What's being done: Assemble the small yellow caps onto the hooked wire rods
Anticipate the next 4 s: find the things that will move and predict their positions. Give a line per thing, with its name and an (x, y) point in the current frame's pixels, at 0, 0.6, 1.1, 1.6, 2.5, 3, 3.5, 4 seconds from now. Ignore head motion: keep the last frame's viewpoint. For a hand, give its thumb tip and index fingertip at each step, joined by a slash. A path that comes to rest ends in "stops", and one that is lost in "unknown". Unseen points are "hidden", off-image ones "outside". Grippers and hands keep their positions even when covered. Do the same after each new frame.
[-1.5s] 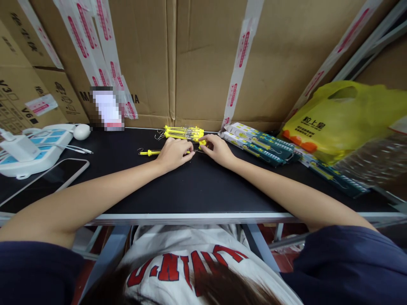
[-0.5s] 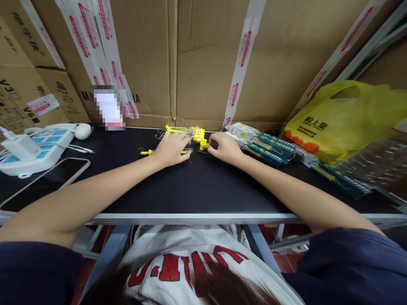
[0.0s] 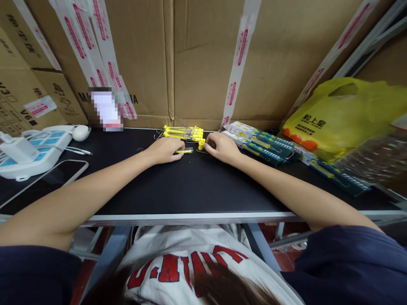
yellow hooked wire rod: (173, 152) (182, 148) (183, 146) (184, 147) (176, 149) (177, 150) (189, 156) (189, 158)
left hand: (182, 154)/(181, 152) (180, 151)/(180, 147) (180, 150)/(180, 149) (182, 157)/(181, 150) (180, 152)/(177, 155) (180, 153)/(178, 155) (180, 158)/(179, 156) (197, 158)/(196, 158)
right hand: (205, 146)/(207, 146) (196, 148)/(199, 144) (199, 142)/(201, 140) (200, 142)/(201, 137) (239, 101)/(235, 103) (220, 144)/(217, 136) (218, 139)/(216, 136) (222, 137)/(216, 137)

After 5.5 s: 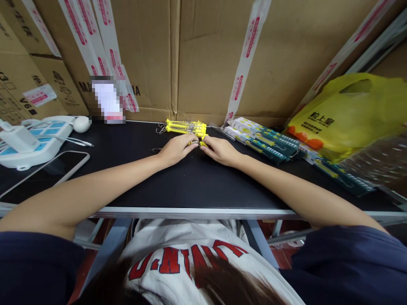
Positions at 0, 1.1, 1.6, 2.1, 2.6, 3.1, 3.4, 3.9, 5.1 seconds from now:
left hand: (198, 145)/(198, 145) (197, 146)/(199, 146) (197, 145)/(198, 146) (197, 144)/(197, 145) (197, 145)/(197, 148) (194, 142)/(195, 144) (195, 141)/(194, 144) (190, 150)/(190, 150) (191, 142)/(196, 139)
right hand: (200, 148)/(205, 150) (203, 141)/(204, 147) (200, 145)/(203, 144) (201, 145)/(205, 147) (201, 143)/(202, 150) (202, 139)/(208, 147) (202, 136)/(202, 139) (197, 143)/(193, 143) (213, 125)/(213, 133)

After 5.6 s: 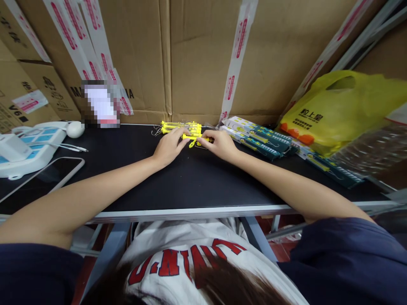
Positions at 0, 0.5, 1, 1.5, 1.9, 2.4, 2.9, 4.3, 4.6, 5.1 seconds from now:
yellow hooked wire rod: (189, 137) (192, 138) (191, 137) (192, 136) (185, 137) (191, 143) stops
left hand: (189, 139)/(189, 136) (192, 143)/(194, 134) (196, 138)/(190, 140) (192, 132)/(193, 137) (184, 127)/(191, 125) (194, 137)/(203, 124) (196, 148)/(203, 134) (190, 146)/(195, 126) (189, 146)/(194, 125) (188, 145)/(195, 132)
right hand: (198, 139)/(203, 144) (195, 143)/(196, 145) (196, 147)/(192, 141) (196, 148)/(192, 139) (194, 146)/(193, 138) (192, 146)/(191, 143) (196, 137)/(196, 142) (192, 151)/(189, 135) (191, 149)/(191, 135) (190, 148)/(192, 133)

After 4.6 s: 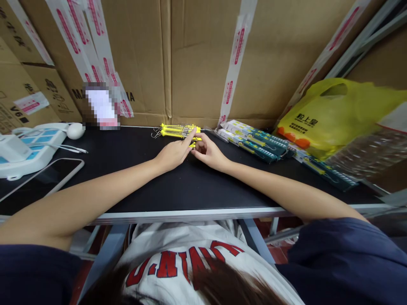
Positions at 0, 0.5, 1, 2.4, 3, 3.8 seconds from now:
left hand: (189, 149)/(194, 128) (188, 148)/(194, 135) (190, 147)/(195, 144) (188, 147)/(192, 137) (188, 149)/(195, 139) (191, 150)/(197, 140)
right hand: (191, 152)/(190, 138) (190, 151)/(191, 136) (192, 144)/(195, 150) (191, 147)/(192, 159) (192, 152)/(199, 162) (195, 152)/(204, 162)

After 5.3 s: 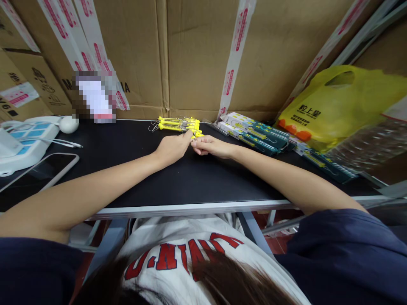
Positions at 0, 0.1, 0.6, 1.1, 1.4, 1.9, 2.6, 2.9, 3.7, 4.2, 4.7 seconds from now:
yellow hooked wire rod: (192, 139) (192, 139) (192, 140) (193, 140) (191, 138) (189, 131) (188, 133) (187, 132) (184, 135) (183, 127) (185, 133)
left hand: (187, 142)/(188, 138) (186, 142)/(187, 139) (188, 142)/(186, 141) (188, 138)/(188, 139) (185, 135)/(184, 134) (183, 133)/(182, 132) (186, 137)/(183, 142) (188, 136)/(186, 142) (181, 128)/(181, 133) (178, 123)/(179, 121) (188, 132)/(191, 129)
right hand: (190, 142)/(200, 153) (190, 143)/(200, 154) (191, 146)/(199, 155) (191, 144)/(202, 155) (187, 148)/(199, 155) (197, 135)/(208, 138) (209, 137)/(214, 144) (208, 132)/(212, 138) (196, 130)/(204, 130) (193, 134)/(200, 133) (188, 145)/(195, 139)

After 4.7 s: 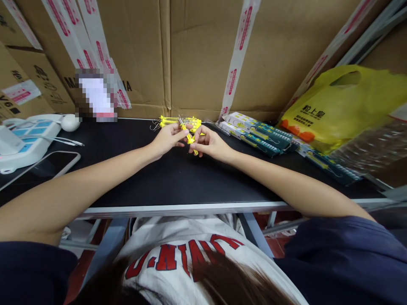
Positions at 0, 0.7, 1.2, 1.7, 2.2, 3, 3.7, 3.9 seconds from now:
yellow hooked wire rod: (187, 133) (178, 124) (183, 129) (189, 138) (213, 122) (210, 130) stops
yellow hooked rod with cap: hidden hidden hidden hidden (182, 129) (181, 131) (191, 119) (189, 120)
left hand: (190, 131)/(193, 129) (180, 116)/(181, 110) (184, 126)/(187, 120) (189, 133)/(186, 129) (169, 131)/(172, 124) (167, 136)/(171, 132) (171, 125)/(176, 121) (173, 126)/(178, 121)
right hand: (189, 145)/(197, 139) (195, 146)/(196, 146) (196, 150)/(199, 152) (190, 142)/(195, 149) (218, 126)/(220, 129) (213, 130)/(213, 130) (215, 111)/(210, 118) (217, 110)/(210, 125)

